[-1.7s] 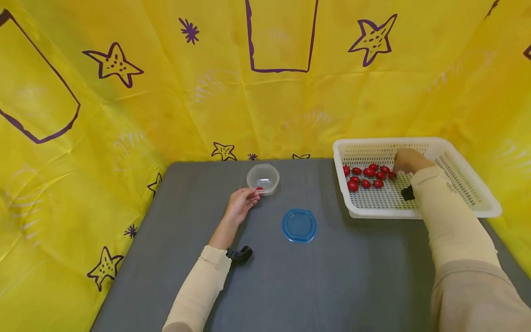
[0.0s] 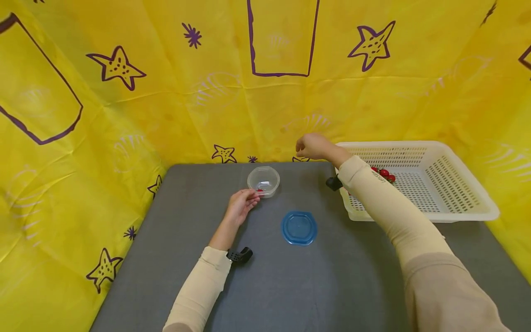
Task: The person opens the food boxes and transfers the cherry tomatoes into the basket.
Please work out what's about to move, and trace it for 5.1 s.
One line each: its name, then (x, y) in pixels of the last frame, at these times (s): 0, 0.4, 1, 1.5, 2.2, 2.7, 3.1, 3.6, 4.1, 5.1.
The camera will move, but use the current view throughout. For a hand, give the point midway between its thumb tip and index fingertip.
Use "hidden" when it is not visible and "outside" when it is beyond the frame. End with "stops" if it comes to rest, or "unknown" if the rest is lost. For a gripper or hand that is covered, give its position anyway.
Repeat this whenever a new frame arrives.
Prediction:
red cherry tomato: (260, 190) (260, 190) (260, 190) (260, 190) hidden hidden hidden (265, 182) (289, 168) (372, 165)
right hand: (295, 154) (278, 163) (266, 177) (256, 185) (255, 189) (254, 190) (256, 188) (261, 183) (285, 170) (370, 163)

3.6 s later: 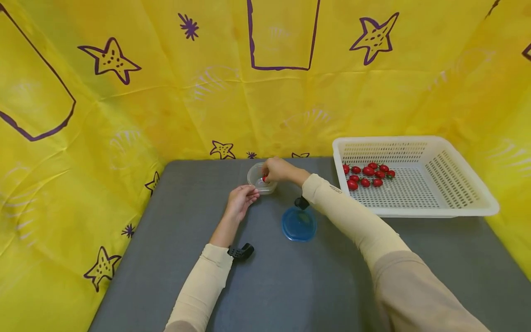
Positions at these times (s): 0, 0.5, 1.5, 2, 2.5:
red cherry tomato: (265, 179) (289, 165) (373, 161) (390, 179) (391, 186)
right hand: (260, 180) (284, 167) (370, 159) (388, 179) (386, 180)

